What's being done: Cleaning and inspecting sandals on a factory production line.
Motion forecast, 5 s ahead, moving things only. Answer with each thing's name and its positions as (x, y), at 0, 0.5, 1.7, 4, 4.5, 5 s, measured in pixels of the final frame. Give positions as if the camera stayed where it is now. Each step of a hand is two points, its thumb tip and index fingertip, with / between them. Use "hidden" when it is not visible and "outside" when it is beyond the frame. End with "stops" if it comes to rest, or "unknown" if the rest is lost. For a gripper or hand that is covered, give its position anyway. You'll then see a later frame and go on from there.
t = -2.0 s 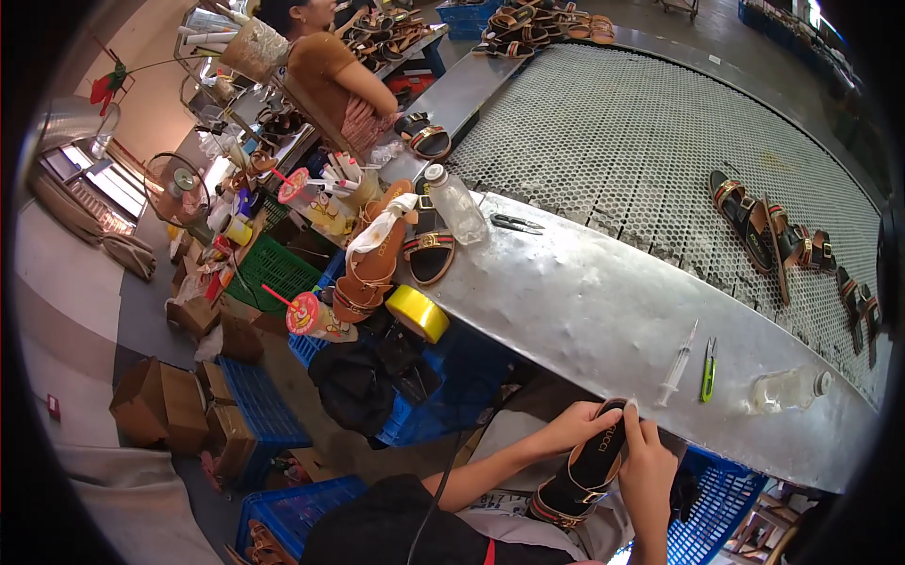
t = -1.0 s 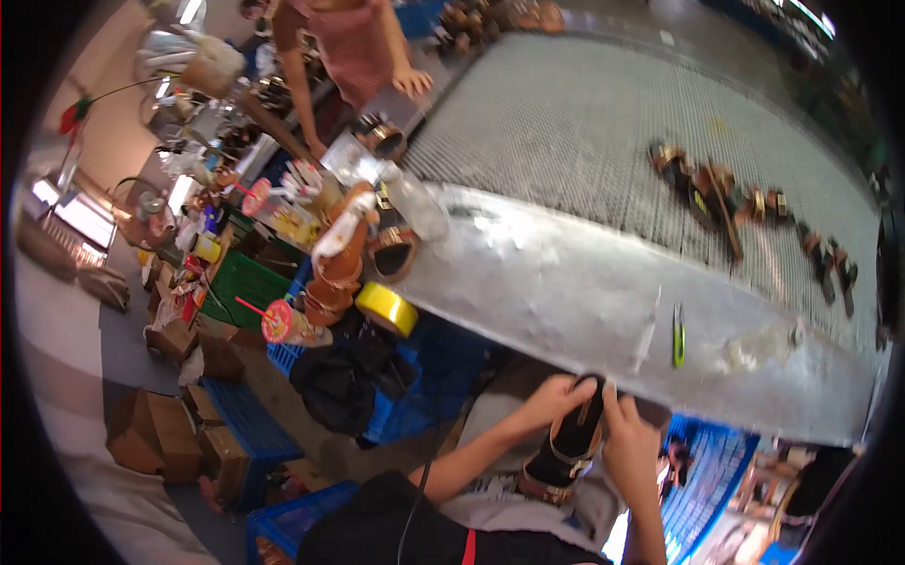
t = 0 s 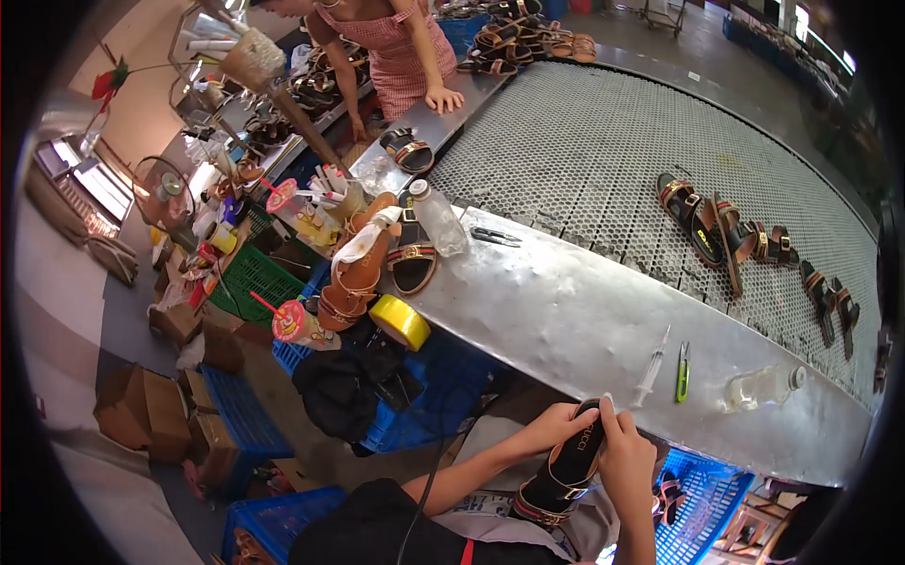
black sandal with gold-trimmed straps: (564, 466) (573, 470) (570, 461) (581, 473) (587, 468) (586, 466)
left hand: (597, 411)/(597, 427) (605, 417)/(603, 433) (595, 411)/(586, 435) (617, 412)/(601, 435) stops
right hand: (611, 443)/(609, 407) (617, 457)/(619, 419) (620, 412)/(620, 400) (831, 396)/(840, 392) unknown

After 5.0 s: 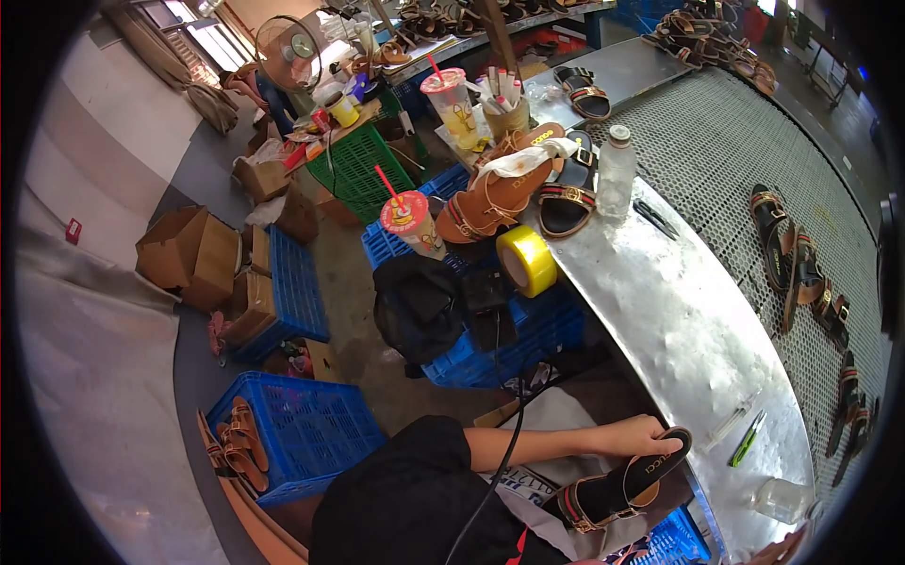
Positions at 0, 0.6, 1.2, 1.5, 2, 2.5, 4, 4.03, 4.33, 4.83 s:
black sandal with gold-trimmed straps: (622, 484) (614, 472) (617, 476) (615, 477) (617, 477) (619, 480) (618, 473) (617, 473) (621, 465) (613, 473)
small white cleaning cloth: hidden hidden (683, 450) (683, 448) (683, 440) (688, 433) hidden hidden (588, 540) (660, 488)
left hand: (681, 445)/(654, 463) (662, 432)/(644, 450) (662, 438)/(644, 457) (661, 440)/(643, 459) (664, 442)/(646, 459) (669, 440)/(649, 460) (671, 432)/(653, 452) (671, 432)/(653, 452) (669, 413)/(664, 449) (654, 415)/(655, 459)
right hand: (785, 539)/(786, 530) (671, 467)/(684, 453) (671, 471)/(686, 449) (672, 472)/(687, 448) (669, 476)/(685, 444) (677, 472)/(690, 436) (621, 517)/(636, 499) (619, 515)/(632, 499) (638, 509)/(652, 494) (650, 499)/(650, 474)

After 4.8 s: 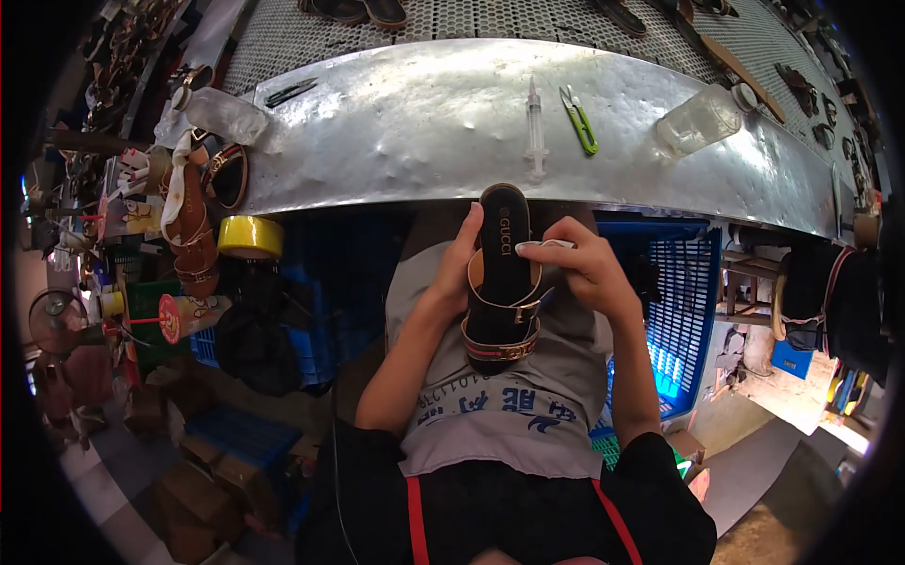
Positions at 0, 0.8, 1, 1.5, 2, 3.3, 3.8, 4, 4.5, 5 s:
black sandal with gold-trimmed straps: (502, 280) (537, 245) (535, 236) (467, 265) (473, 272) (523, 270) (530, 280) (528, 279) (517, 269) (489, 205)
small white cleaning cloth: (554, 244) hidden hidden hidden hidden (507, 211) (506, 202) (512, 202) (532, 272) (547, 335)
left hand: (468, 204)/(523, 228) (490, 190)/(540, 212) (478, 184)/(529, 209) (451, 203)/(508, 231) (459, 201)/(517, 236) (498, 222)/(537, 226) (502, 224)/(542, 226) (508, 229)/(550, 235) (492, 219)/(544, 232) (413, 170)/(485, 156)
right hand: (562, 260)/(526, 247) (597, 172)/(595, 149) (599, 155)/(598, 137) (547, 158)/(539, 137) (559, 171)/(553, 151) (528, 219)/(517, 207) (523, 202)/(522, 195) (528, 199)/(531, 192) (593, 165)/(595, 155) (523, 278)/(512, 264)

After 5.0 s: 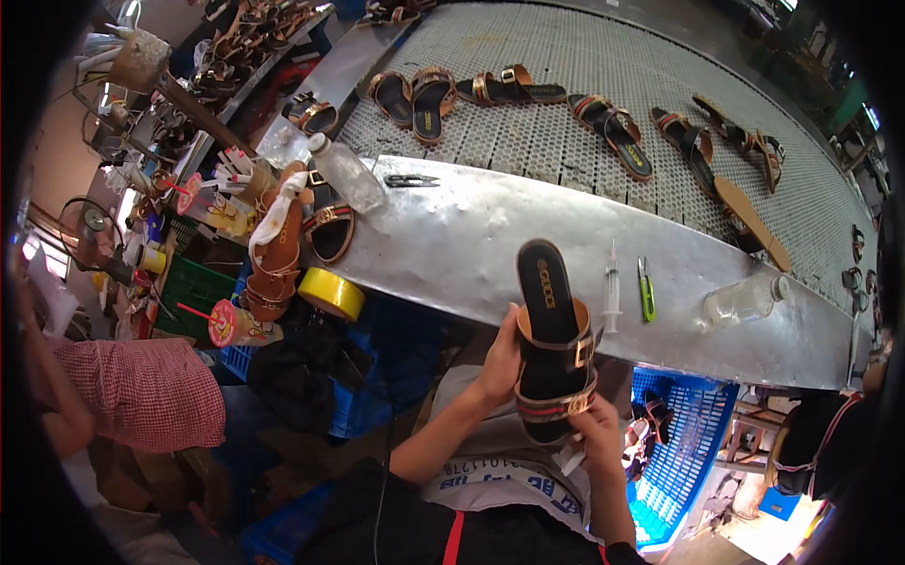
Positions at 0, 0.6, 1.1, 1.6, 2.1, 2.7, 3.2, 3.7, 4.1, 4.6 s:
black sandal with gold-trimmed straps: (552, 339) (538, 32) stops
small white cleaning cloth: (571, 460) (691, 300) (683, 310) stops
black sandal with striped and buckled straps: (431, 103) (431, 103) (431, 103) (441, 88) (536, 80) (616, 76) (616, 76) (616, 76) (604, 92) (463, 385)
black sandal with gold-trimmed straps: (392, 96) (392, 96) (392, 96) (392, 96) (392, 96) (392, 96) (433, 64) (567, 38) stops
black sandal with gold buckle: (512, 89) (512, 89) (512, 89) (512, 89) (605, 80) (681, 88) stops
left hand: (509, 303)/(567, 305) (545, 304)/(537, 281) (551, 310)/(547, 288) (544, 318)/(546, 292) (537, 318)/(547, 291) (543, 319)/(546, 295) (542, 318)/(547, 294) (540, 312)/(549, 291) (551, 312)/(553, 293) (473, 305)/(483, 266)
right hand: (568, 413)/(561, 399) (681, 281)/(694, 266) (464, 156)/(465, 133) (396, 125)/(402, 109) (516, 96)/(510, 89) (432, 110)/(429, 108) (439, 99)/(433, 89) (580, 73)/(580, 67) (605, 82)/(616, 69) (549, 406)/(565, 338)

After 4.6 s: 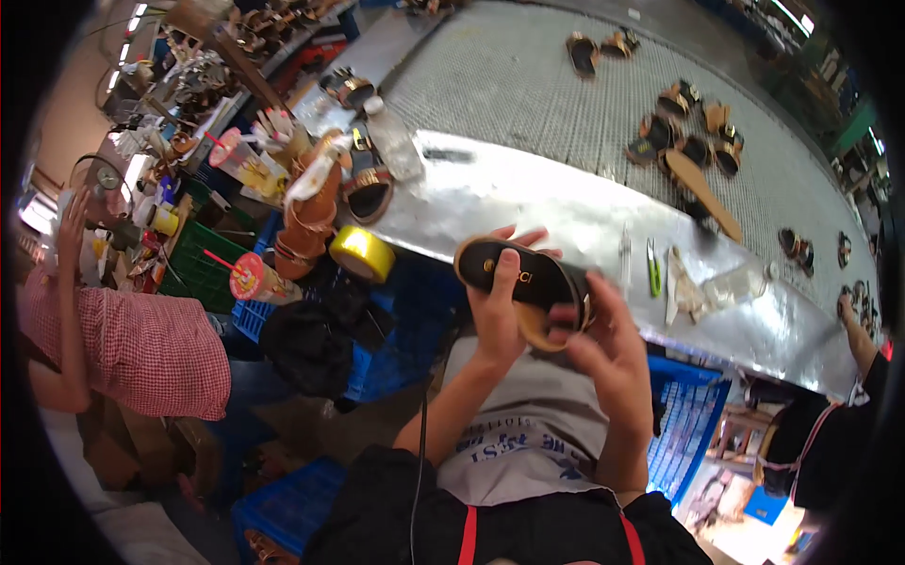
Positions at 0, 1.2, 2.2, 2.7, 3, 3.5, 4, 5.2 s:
small white cleaning cloth: (683, 288) (683, 288) (683, 288) (683, 288) (683, 288) (668, 267) hidden (583, 371)
black sandal with striped and buckled straps: (526, 282) (575, 366) (558, 385) (563, 363) (567, 217) stops
left hand: (509, 251)/(513, 224) (559, 325)/(599, 327) (555, 330)/(592, 360) (525, 330)/(528, 311) (481, 265)/(485, 234) (545, 355)/(558, 354) (618, 377)/(635, 357) (588, 382)/(578, 378)
right hand: (573, 339)/(584, 283) (593, 337)/(573, 338) (595, 369)/(576, 360) (600, 433)/(592, 421) (545, 334)/(543, 314) (673, 272)/(678, 273) (626, 383)/(627, 371) (733, 516)/(778, 528)

